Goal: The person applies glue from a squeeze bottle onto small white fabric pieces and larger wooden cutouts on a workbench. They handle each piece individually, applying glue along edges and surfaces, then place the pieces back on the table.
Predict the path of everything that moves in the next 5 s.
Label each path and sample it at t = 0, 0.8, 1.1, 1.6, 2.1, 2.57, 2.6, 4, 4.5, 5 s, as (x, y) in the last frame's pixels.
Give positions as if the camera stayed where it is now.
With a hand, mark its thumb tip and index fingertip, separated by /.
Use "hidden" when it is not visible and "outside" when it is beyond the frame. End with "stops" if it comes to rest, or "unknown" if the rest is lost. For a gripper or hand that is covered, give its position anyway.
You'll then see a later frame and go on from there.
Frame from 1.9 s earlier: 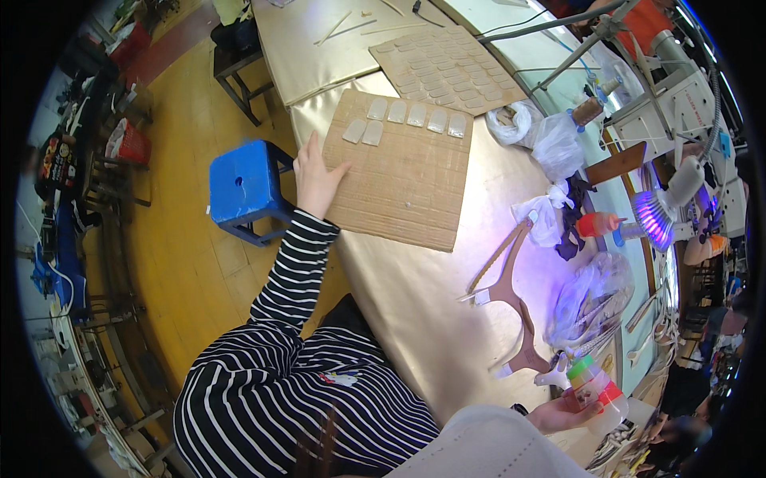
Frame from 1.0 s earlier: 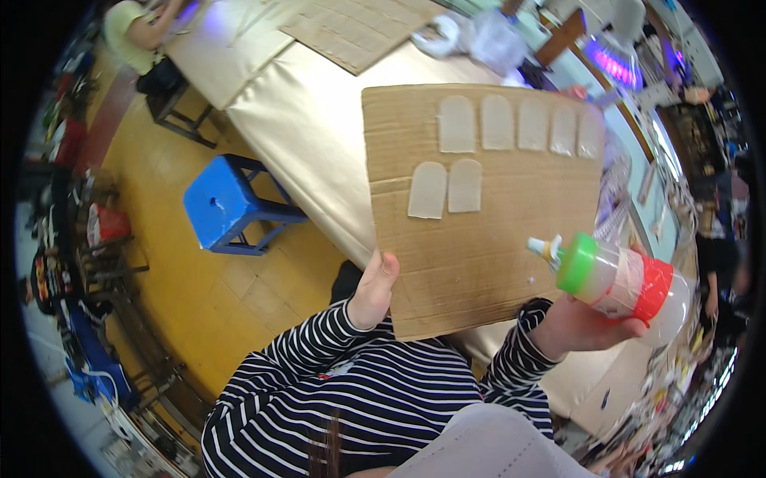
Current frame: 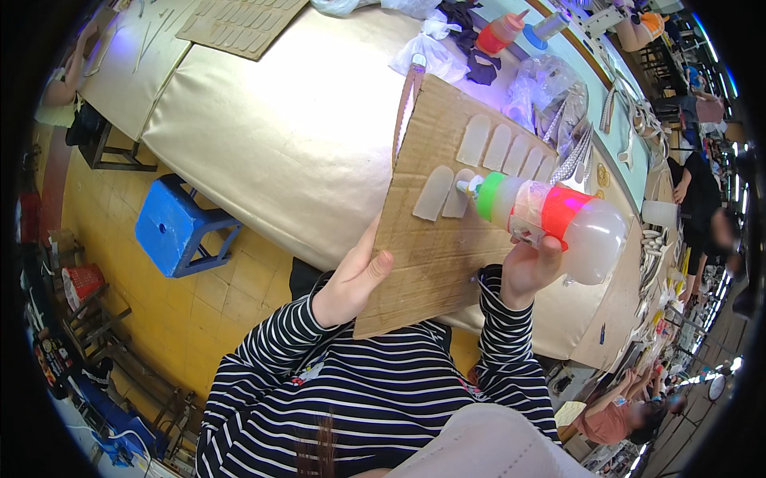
glue bottle with green cap and red tape: (549, 215) (541, 221) (537, 228) (546, 214) (542, 224) (540, 224) (536, 227) (560, 193) (595, 184) (563, 193)
left hand: (390, 253)/(395, 208) (382, 241)/(387, 201) (382, 237)/(389, 199) (394, 249)/(396, 200) (397, 252)/(402, 205) unknown
right hand: (554, 239)/(573, 196) (525, 248)/(574, 194) (542, 254)/(578, 196) (538, 241)/(583, 191) (520, 262)/(568, 199) (512, 266)/(565, 200) (507, 268)/(563, 200) (545, 211)/(583, 173) (615, 201)/(611, 170) (551, 203)/(587, 173)

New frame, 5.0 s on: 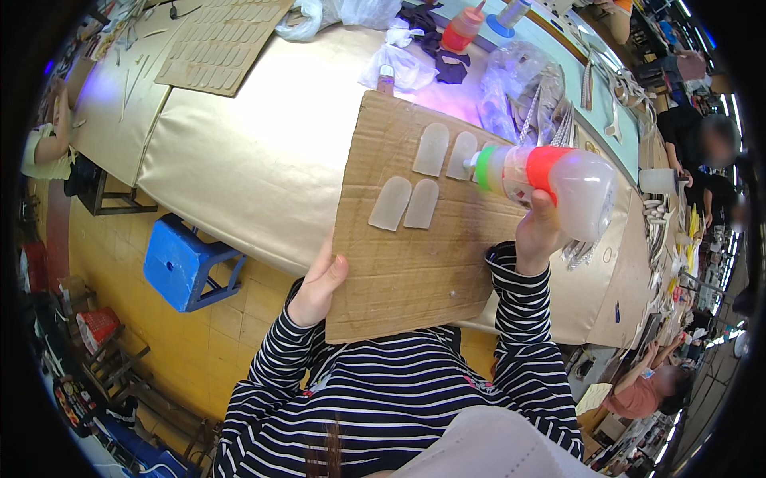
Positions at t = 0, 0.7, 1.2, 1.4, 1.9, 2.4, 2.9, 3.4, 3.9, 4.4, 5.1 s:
cardboard sheet with seven white pieces: (420, 221) (418, 217) (421, 220) (419, 218) (413, 217) (416, 217) (415, 217) (415, 217) (412, 216) (409, 215) (211, 139)
glue bottle with green cap and red tape: (541, 180) (572, 176) (565, 181) (559, 186) (595, 185) (579, 194) (584, 193) (612, 194) (589, 193) (585, 187) (556, 244)
right hand: (529, 193)/(565, 156) (577, 186)/(591, 159) (547, 195)/(583, 160) (541, 201)/(581, 162) (616, 205)/(615, 169) (555, 203)/(596, 172) (564, 202)/(604, 172) (626, 210)/(630, 179) (580, 202)/(605, 173) (575, 201)/(602, 168) (555, 246)/(540, 230)

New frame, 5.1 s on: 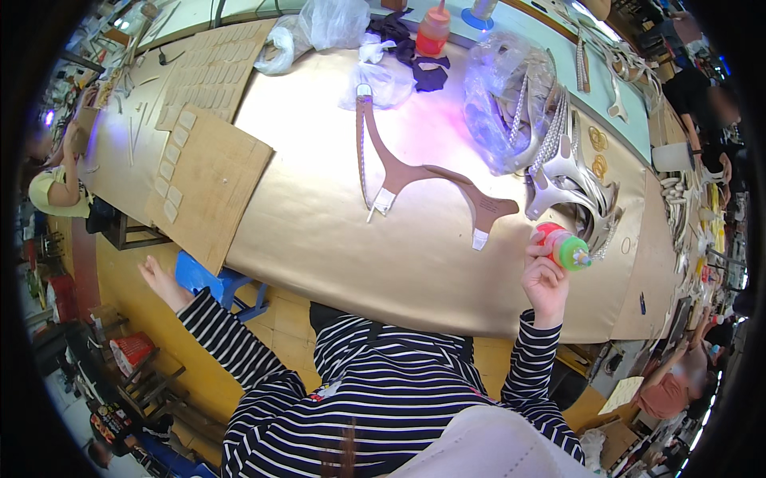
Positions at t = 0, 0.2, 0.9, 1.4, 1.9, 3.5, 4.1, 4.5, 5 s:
branched sandal strap cutout, brown and silver: (431, 171) (431, 171) (429, 183) (360, 83) (368, 85) stops
branched sandal strap cutout, brown and silver: (572, 197) (572, 197) (572, 197) (572, 197) (572, 197) (422, 256) (422, 263) (417, 215) (412, 227)
left hand: (147, 256)/(147, 256) (180, 230)/(176, 218) (369, 139)/(358, 124) (294, 26)/(270, 14) (310, 148)/(305, 127) (359, 218)/(368, 194) (409, 251)/(411, 247) (411, 172)/(416, 166) (396, 154)/(403, 137)
right hand: (562, 247)/(544, 231) (552, 243)/(529, 223) (548, 244)/(515, 225) (548, 249)/(519, 233) (595, 249)/(601, 248) (425, 253)/(423, 222) (446, 293)/(440, 291) (456, 199)/(450, 191) (439, 158)/(437, 150)

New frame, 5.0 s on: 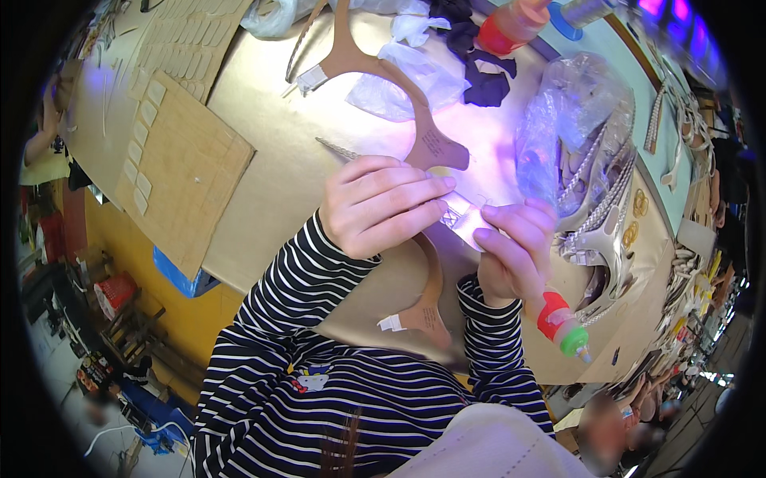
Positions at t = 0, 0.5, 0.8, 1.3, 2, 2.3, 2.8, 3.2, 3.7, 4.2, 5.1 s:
glue bottle with green cap and red tape: (559, 323) (559, 323) (559, 323) (559, 323) (559, 323) (559, 323) (559, 323) (559, 323) (559, 323) (563, 316) (558, 275)
branched sandal strap cutout, brown and silver: (414, 234) (418, 242) (418, 242) (419, 240) (410, 232) (409, 235) (424, 260) (422, 250) (421, 240) (411, 240) (431, 276)
left hand: (421, 211)/(436, 196) (418, 218)/(434, 210) (417, 225)/(434, 217) (427, 227)/(433, 215) (436, 183)/(433, 163) (437, 185)/(434, 166) (443, 264)/(442, 253) (446, 243)/(447, 231) (453, 213)/(461, 196) (420, 153)/(432, 151) (445, 201)/(453, 196)
right hand: (475, 232)/(477, 229) (472, 253)/(477, 247) (466, 256)/(471, 251) (460, 255)/(467, 248) (467, 178)/(481, 163) (460, 183)/(469, 172) (454, 278)/(459, 263) (452, 245)/(469, 239) (500, 255)/(521, 210) (566, 326)/(547, 279) (512, 296)/(580, 216)

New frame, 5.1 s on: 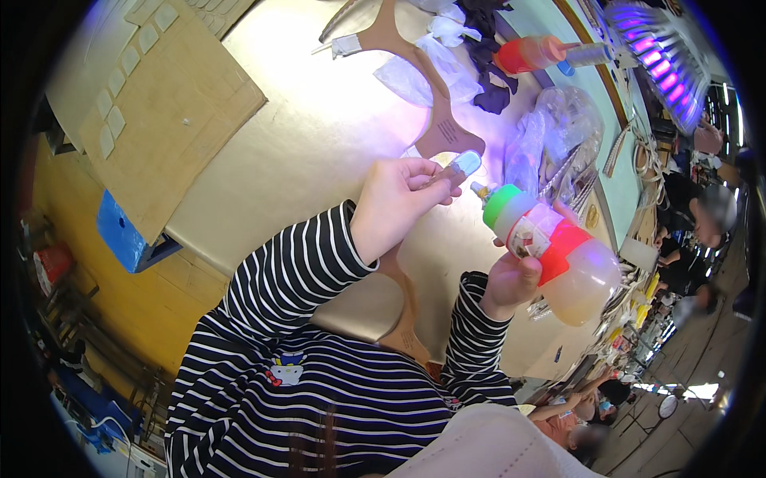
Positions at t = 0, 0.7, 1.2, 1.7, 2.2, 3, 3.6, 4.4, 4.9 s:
glue bottle with green cap and red tape: (553, 251) (518, 243) (539, 266) (586, 283) (574, 242) (518, 254) (519, 261) (502, 263) (501, 265)
right hand: (528, 261)/(564, 210) (471, 250)/(535, 206) (504, 279)/(572, 218) (585, 355)/(624, 242) (571, 254)/(595, 218) (462, 279)/(552, 231) (462, 279)/(546, 232) (438, 268)/(522, 231) (461, 258)/(520, 235)

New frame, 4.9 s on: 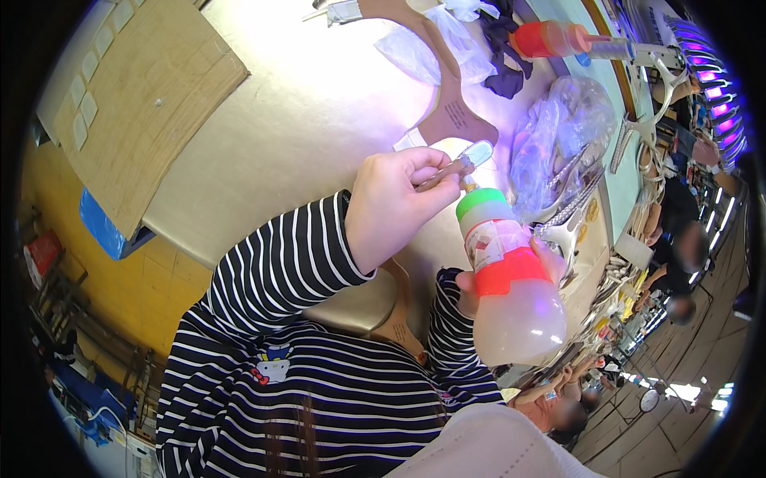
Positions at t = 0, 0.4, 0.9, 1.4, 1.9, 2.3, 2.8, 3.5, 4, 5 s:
glue bottle with green cap and red tape: (509, 271) (507, 274) (511, 273) (539, 259) (551, 260) (546, 254) (536, 266) (520, 270) (514, 270) (507, 276)
right hand: (465, 259)/(531, 239) (448, 273)/(524, 245) (465, 282)/(544, 248) (472, 270)/(565, 233) (512, 269)/(569, 221) (513, 264)/(570, 221) (491, 286)/(565, 240) (443, 279)/(540, 239) (446, 291)/(541, 240) (430, 278)/(539, 256)

